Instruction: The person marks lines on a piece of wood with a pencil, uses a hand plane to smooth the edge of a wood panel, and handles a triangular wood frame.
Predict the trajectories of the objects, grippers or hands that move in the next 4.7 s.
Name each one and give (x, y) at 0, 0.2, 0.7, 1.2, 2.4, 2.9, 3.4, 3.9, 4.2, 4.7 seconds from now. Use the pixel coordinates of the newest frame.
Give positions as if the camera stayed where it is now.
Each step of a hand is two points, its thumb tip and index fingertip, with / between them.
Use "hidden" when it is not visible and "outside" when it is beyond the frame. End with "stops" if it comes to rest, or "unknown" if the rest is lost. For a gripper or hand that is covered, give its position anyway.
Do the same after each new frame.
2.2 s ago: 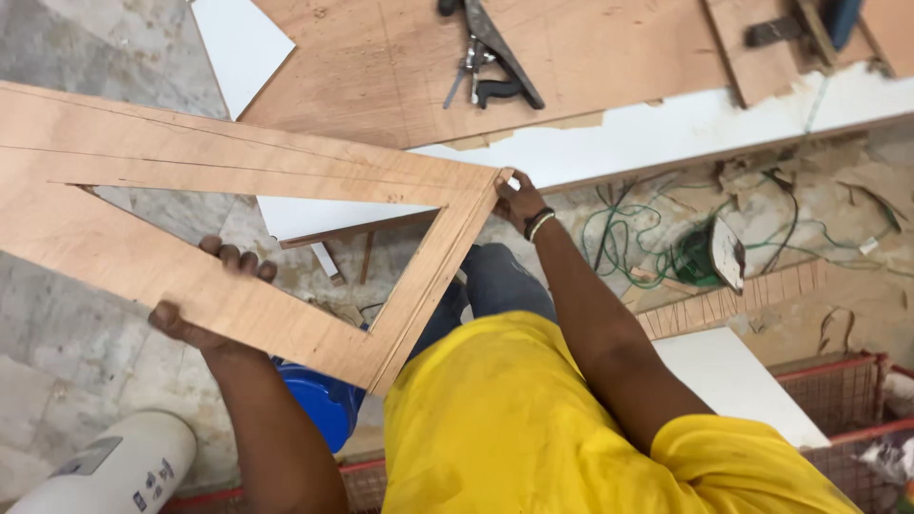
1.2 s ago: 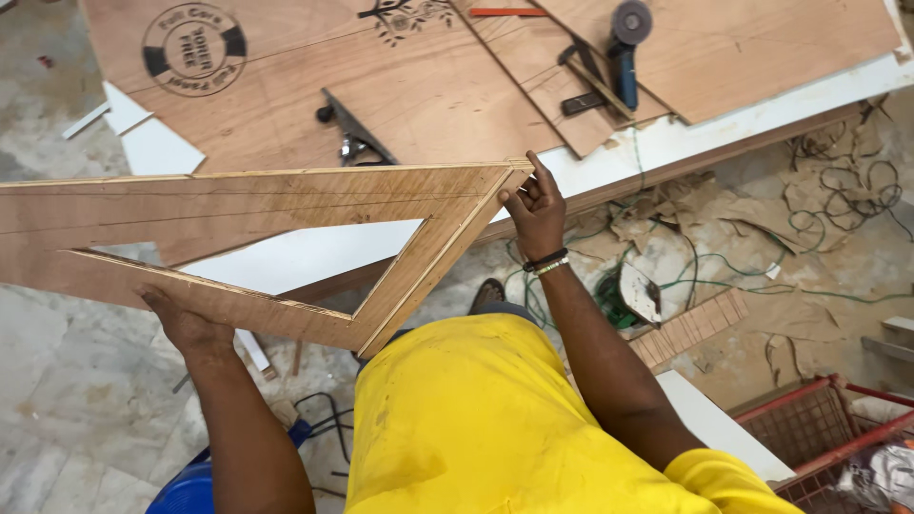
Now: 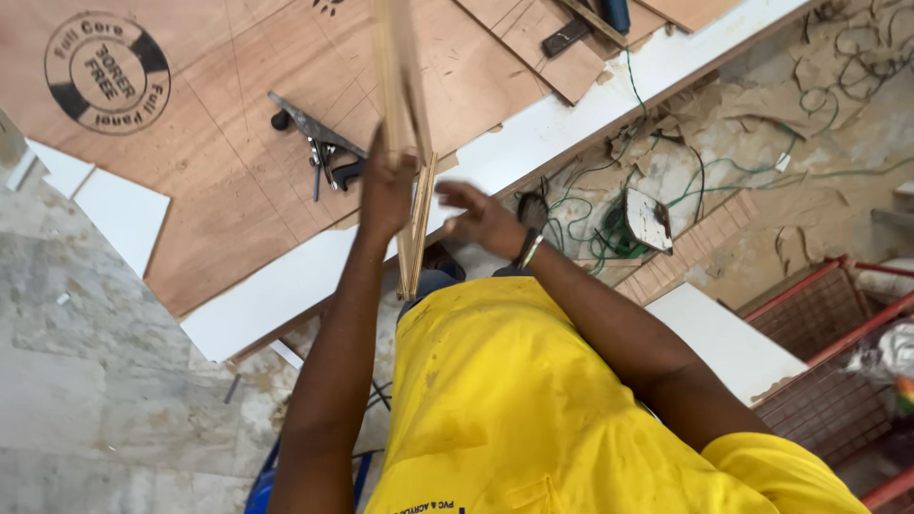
triangular wooden frame, white on one side: (406, 121) (490, 109) (615, 163) (555, 135) (479, 148) (437, 161) (336, 117) (421, 179) (424, 186) (664, 46)
left hand: (411, 147)/(390, 116) (502, 183)/(474, 122) (480, 244)/(469, 258) (484, 213)/(449, 214) (478, 133)/(426, 132) (452, 142)/(396, 153) (200, 192)/(215, 174) (356, 233)/(365, 223) (365, 244)/(373, 234) (592, 118)/(585, 109)
right hand: (447, 227)/(440, 186) (499, 165)/(514, 129) (671, 146)/(644, 131) (702, 123)/(668, 102) (554, 23)/outside (528, 57)/(525, 33) (541, 174)/(534, 168) (514, 170)/(510, 178) (528, 166)/(521, 174) (757, 105)/(727, 99)

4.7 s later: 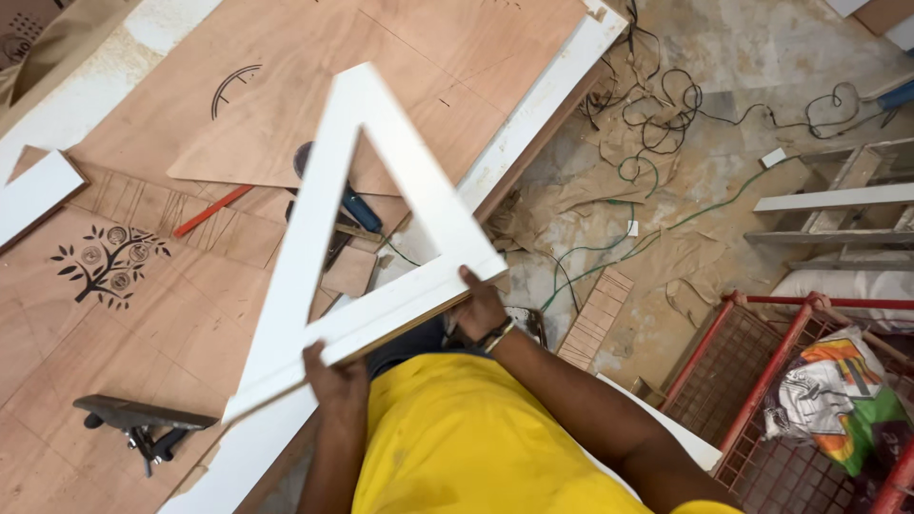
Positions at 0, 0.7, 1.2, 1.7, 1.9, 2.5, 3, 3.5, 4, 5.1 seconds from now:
triangular wooden frame, white on one side: (364, 250) outside outside (516, 9) (510, 14) (509, 15) outside (477, 42) (467, 45) (492, 72)
left hand: (319, 340)/(321, 324) (646, 149)/(618, 120) (598, 112)/(572, 78) (557, 102)/(533, 72) (544, 101)/(521, 72) (499, 53)/(473, 47) (465, 1)/(436, 9) (423, 6)/(404, 21) (428, 7)/(408, 23) (507, 122)/(476, 142)
right hand: (465, 271)/(451, 261) (772, 81)/(790, 60) (650, 31)/(642, 23) (574, 59)/(569, 76) (563, 54)/(559, 74) (559, 53)/(560, 63) (566, 46)/(566, 51) outside (461, 34)/(456, 33) (490, 15)/outside

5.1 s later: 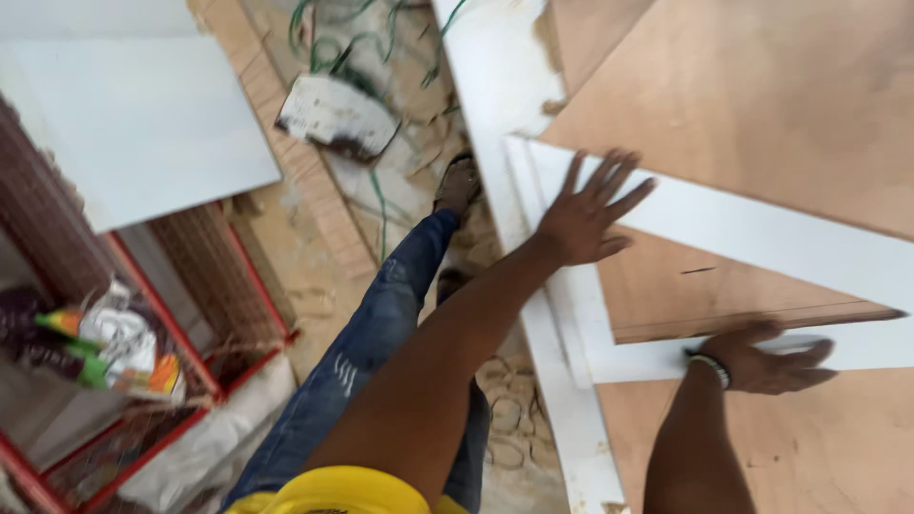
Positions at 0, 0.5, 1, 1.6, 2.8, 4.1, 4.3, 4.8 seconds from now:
triangular wooden frame, white on one side: (714, 271) (618, 227) (665, 217) (714, 219) (751, 232) stops
right hand: (777, 317)/(820, 340) (740, 211)/(795, 240) (609, 209)/(674, 182) (582, 276)/(637, 258) (506, 354)/(512, 334) outside outside outside

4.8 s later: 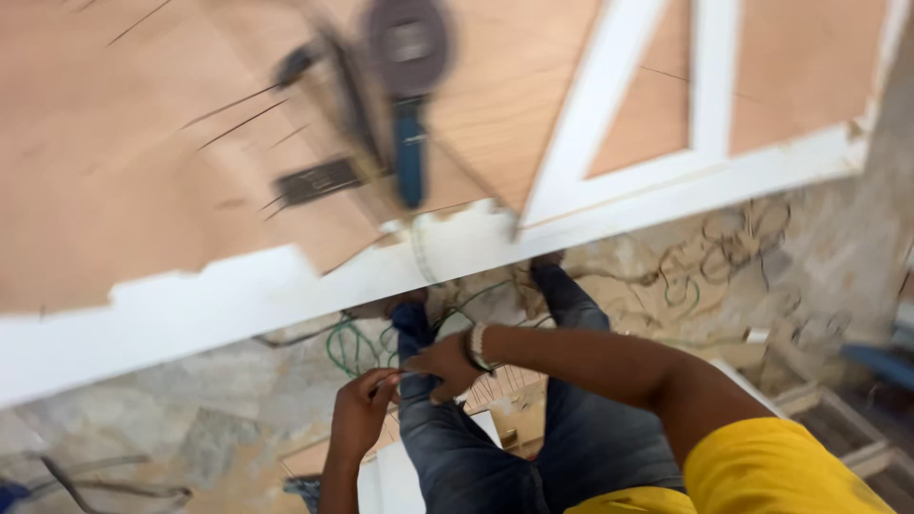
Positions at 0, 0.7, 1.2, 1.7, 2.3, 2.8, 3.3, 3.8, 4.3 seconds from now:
triangular wooden frame, white on one side: (650, 100) (667, 86) (687, 56) outside outside outside outside outside outside
grey-blue pencil: (396, 374) (695, 184) (714, 167) outside outside outside outside outside outside
left hand: (391, 371)/(395, 368) (632, 51)/(614, 2) (643, 33)/outside (649, 21)/outside outside outside outside outside outside
right hand: (437, 401)/(408, 366) (690, 176)/(673, 186) (703, 162)/(700, 162) outside outside outside outside outside outside

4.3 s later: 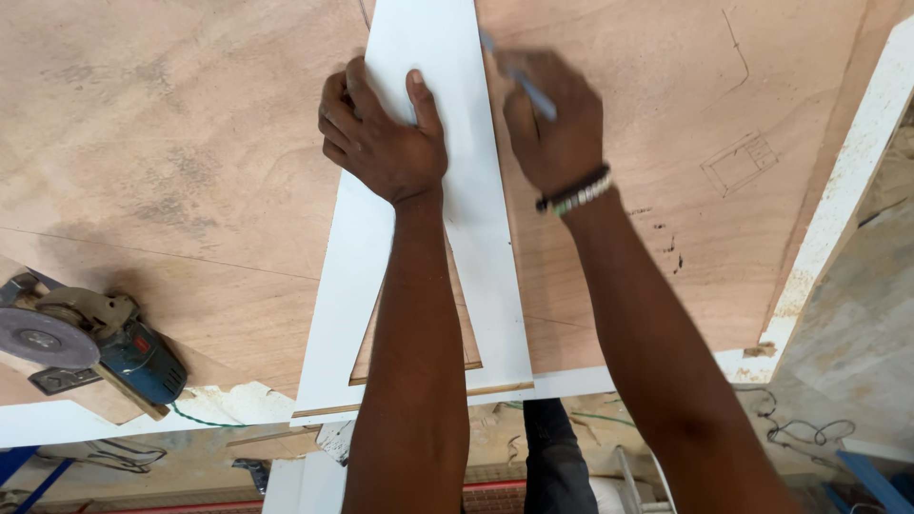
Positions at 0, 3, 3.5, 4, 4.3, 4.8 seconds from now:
triangular wooden frame, white on one side: (424, 214) (467, 227) (440, 252) (419, 271) (438, 280) (476, 267)
grey-blue pencil: (520, 77) hidden (578, 353) (595, 463) (570, 404) (598, 399)
left hand: (413, 72)/(354, 61) (463, 87)/(407, 60) unknown

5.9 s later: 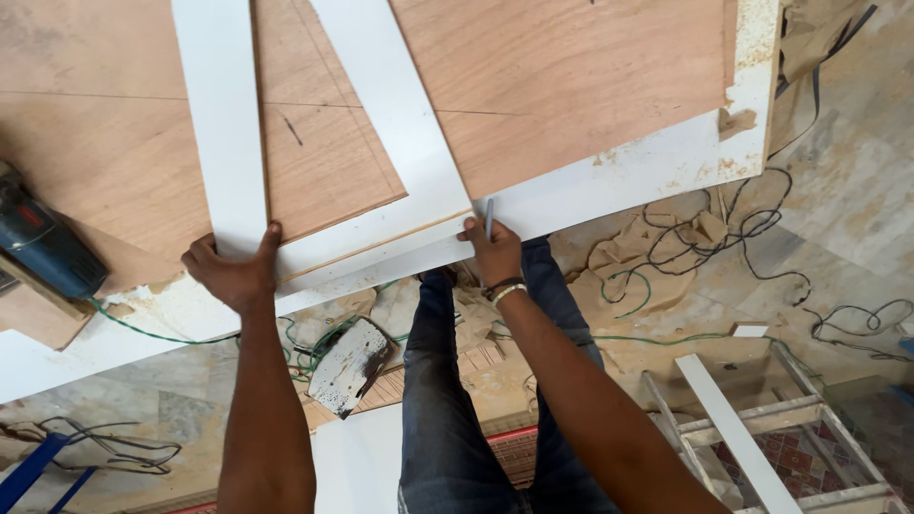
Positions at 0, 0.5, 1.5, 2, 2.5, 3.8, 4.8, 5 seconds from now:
triangular wooden frame, white on one side: (314, 121) (329, 211) (566, 84) (575, 93) (573, 91) (573, 115) (566, 107) (565, 103)
grey-blue pencil: (488, 218) (499, 309) (736, 265) (670, 278) (671, 273) (674, 268) stops
left hand: (278, 229)/(220, 241) (248, 341)/(253, 322) (503, 287)/(460, 276) (480, 252)/(484, 251) (483, 255)/(484, 247) (470, 260)/(477, 249) (469, 260)/(476, 259) (469, 259)/(478, 259)
right hand: (467, 221)/(463, 231) (468, 346)/(469, 277) (763, 186)/(739, 201) (703, 208)/(697, 220) (697, 207)/(695, 219) (692, 208)/(689, 213) (695, 209)/(692, 210) (696, 207)/(697, 210)

